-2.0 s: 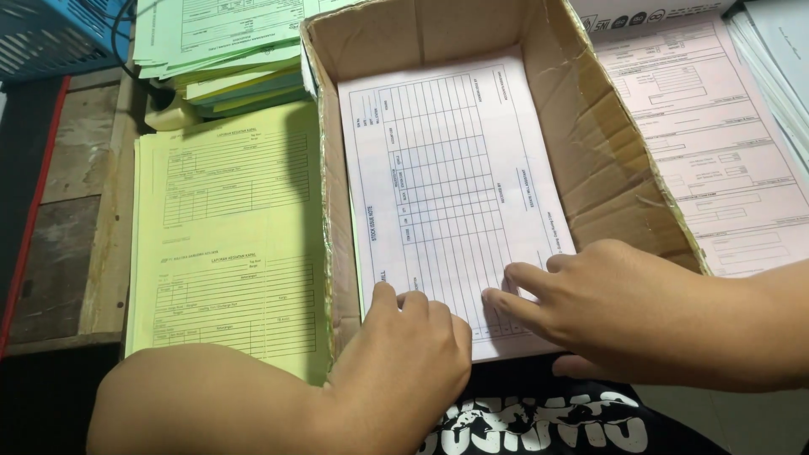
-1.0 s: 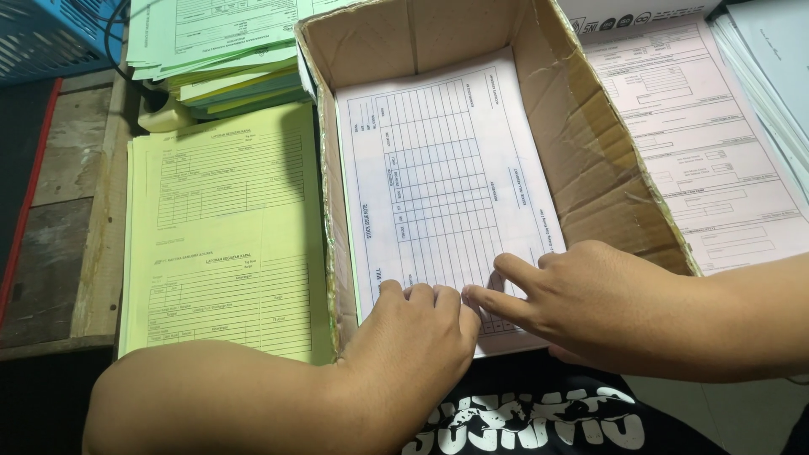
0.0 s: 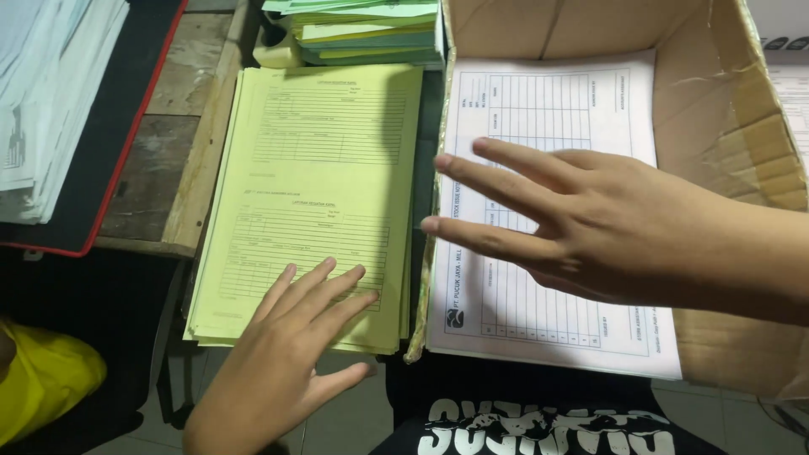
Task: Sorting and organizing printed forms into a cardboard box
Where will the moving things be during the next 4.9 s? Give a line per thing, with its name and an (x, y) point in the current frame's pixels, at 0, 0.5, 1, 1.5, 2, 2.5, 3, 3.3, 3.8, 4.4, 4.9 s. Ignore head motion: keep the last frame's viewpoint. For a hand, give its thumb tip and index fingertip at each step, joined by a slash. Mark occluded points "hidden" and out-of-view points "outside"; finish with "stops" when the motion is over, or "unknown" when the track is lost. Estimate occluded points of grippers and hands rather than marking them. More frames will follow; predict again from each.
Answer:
yellow printed form: (316, 202) (320, 200) (327, 206) (410, 218) (561, 180) (578, 191) (545, 217) (542, 207) (540, 206) (541, 210) (549, 211)
left hand: (370, 374)/(374, 302) (328, 317)/(350, 295) (326, 304)/(303, 312) (483, 417)/(430, 373) (529, 293)/(524, 302) (579, 277)/(552, 326) (502, 333)/(494, 361) (502, 326)/(498, 329) (508, 327)/(505, 326) (507, 368)/(501, 333) (554, 290)/(536, 263)
right hand: (526, 267)/(440, 228) (513, 287)/(478, 245) (507, 276)/(475, 244) (517, 255)/(476, 212) (734, 220)/(699, 202) (740, 386)/(748, 276) (678, 374)/(636, 327) (664, 382)/(617, 300) (668, 378)/(616, 294) (661, 401)/(628, 317) (792, 304)/(794, 251)

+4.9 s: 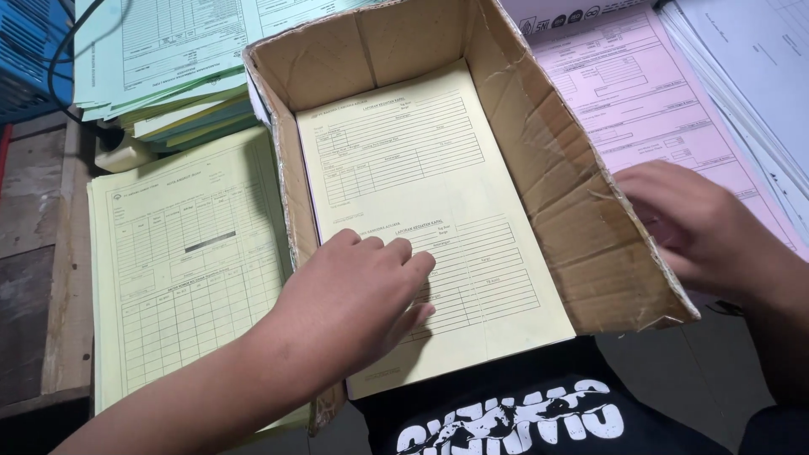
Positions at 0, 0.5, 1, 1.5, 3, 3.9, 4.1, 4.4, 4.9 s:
yellow printed form: (423, 225) (433, 222) (442, 219) (444, 217) (447, 218) (452, 216) (471, 211) stops
pink printed form: (645, 126) (645, 126) (645, 126) (657, 138) stops
left hand: (428, 307)/(407, 286) (432, 308)/(406, 287) (435, 311)/(408, 290) (437, 311)/(410, 291) (434, 315)/(410, 294) (442, 305)/(431, 283) (485, 299)/(494, 287) (629, 350)/(720, 315) (673, 328)/(706, 311)
right hand: (625, 243)/(607, 199) (618, 279)/(576, 202) (645, 305)/(584, 215) (661, 264)/(610, 242) (667, 249)/(647, 266) (670, 241)/(642, 251) (672, 243)/(622, 222) (674, 245)/(623, 220) (670, 250)/(636, 257)

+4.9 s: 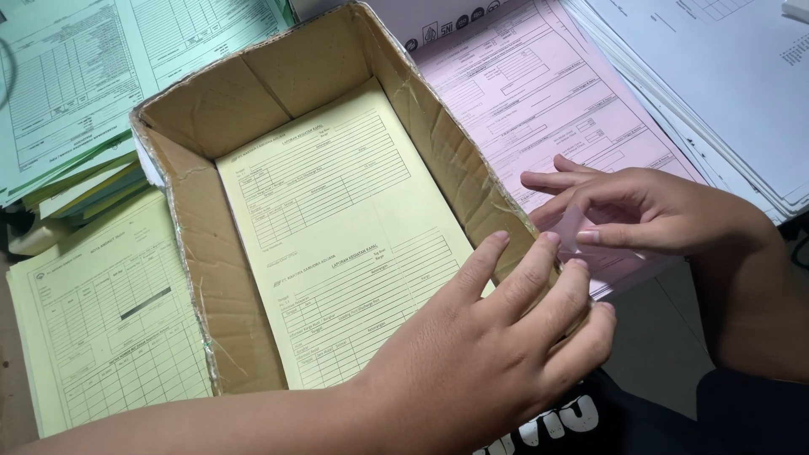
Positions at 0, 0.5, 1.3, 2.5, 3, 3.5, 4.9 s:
pink printed form: (556, 126) (548, 129) (552, 130) (559, 122) (553, 123) (537, 146) (551, 166)
left hand: (567, 328)/(595, 305) (553, 315)/(562, 343) (576, 236)/(540, 223) (513, 157)/(503, 178) (510, 169)/(494, 179) (489, 196)/(478, 206) (466, 162)/(501, 124)
right hand: (583, 235)/(555, 246) (629, 175)/(606, 184) (702, 135)/(674, 144) (743, 128)/(686, 164) (696, 155)/(665, 173) (642, 226)/(602, 223) (569, 169)/(581, 120)

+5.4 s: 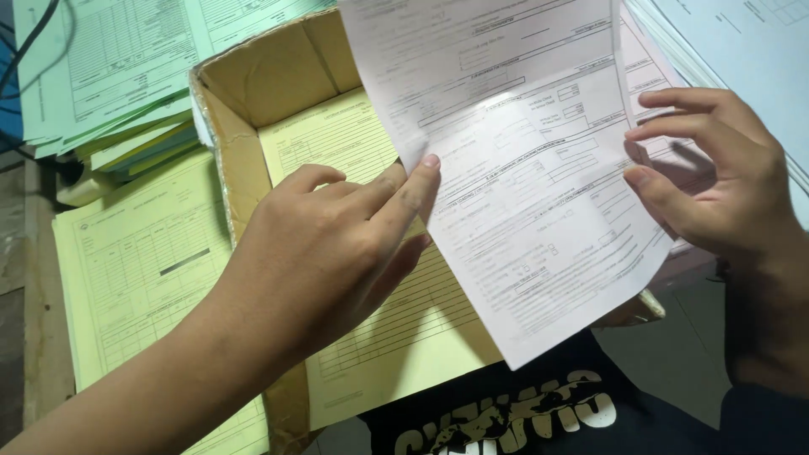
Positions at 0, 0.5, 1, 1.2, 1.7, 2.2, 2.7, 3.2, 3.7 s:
pink printed form: (525, 145) (493, 169) (420, 220) (422, 218) (423, 231) (415, 251) (402, 240) stops
left hand: (426, 232)/(431, 160) (353, 283)/(353, 216) (354, 323)/(336, 261) (356, 325)/(336, 260) (351, 325)/(326, 304) (342, 331)/(313, 322) (356, 324)/(324, 322) (339, 300)/(331, 286) (284, 309)/(319, 270)
right hand: (627, 173)/(636, 139) (720, 269)/(647, 203) (625, 410)/(540, 265) (615, 395)/(541, 261) (636, 393)/(542, 281) (635, 369)/(542, 287) (583, 400)/(538, 281) (511, 399)/(507, 297) (515, 324)/(503, 299)

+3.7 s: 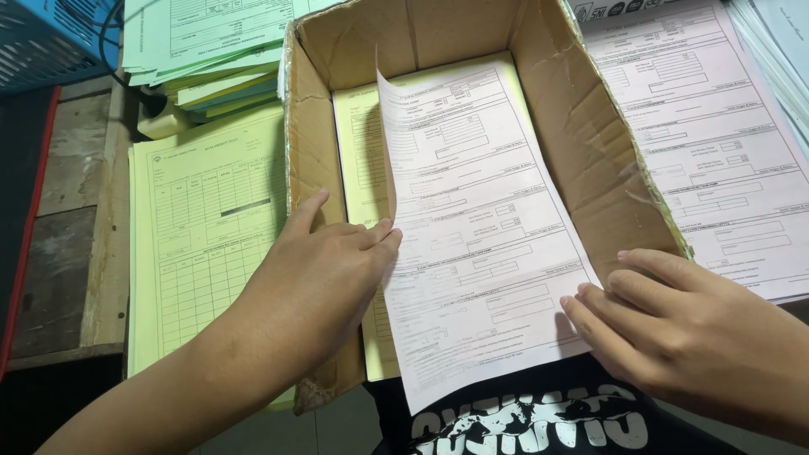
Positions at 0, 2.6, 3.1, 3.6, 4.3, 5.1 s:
yellow printed form: (369, 190) (471, 200) (481, 184) (475, 189) (461, 196) (458, 195)
pink printed form: (480, 230) hidden (706, 153) stops
bundle of mixed-colour forms: hidden (482, 291) (513, 266) (514, 273) (493, 268) (490, 283)
left hand: (355, 275)/(392, 244) (397, 324)/(427, 335) (475, 290)/(478, 235) (464, 287)/(480, 266) (458, 278)/(457, 264) (465, 287)/(440, 285)

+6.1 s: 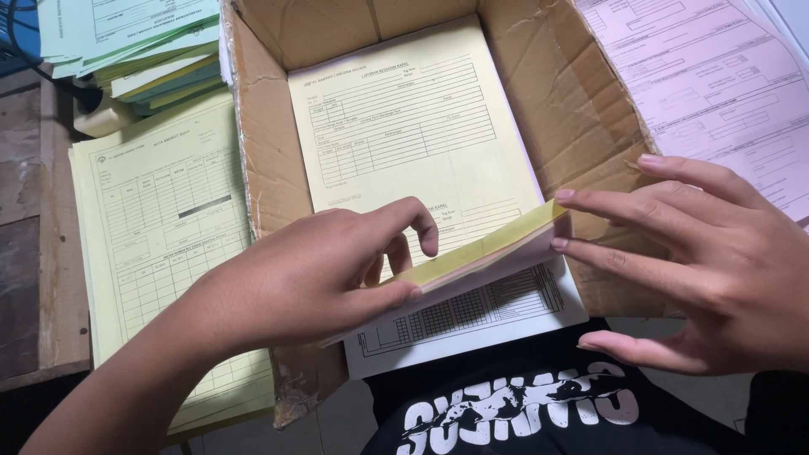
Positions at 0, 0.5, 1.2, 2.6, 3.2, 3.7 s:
yellow printed form: (417, 179) (418, 180) (415, 185) (415, 182) (410, 154) (425, 187)
bundle of mixed-colour forms: (455, 278) (454, 280) (450, 281) (457, 276) (456, 262) (453, 301)
left hand: (417, 292)/(427, 259) (419, 293)/(430, 269) (413, 291)/(430, 272) (376, 334)/(404, 316) (406, 273)/(380, 260) (417, 289)/(412, 272)
right hand: (576, 346)/(555, 241) (575, 341)/(578, 251) (573, 331)/(553, 222) (575, 338)/(561, 231) (579, 340)/(554, 248) (573, 336)/(573, 222)

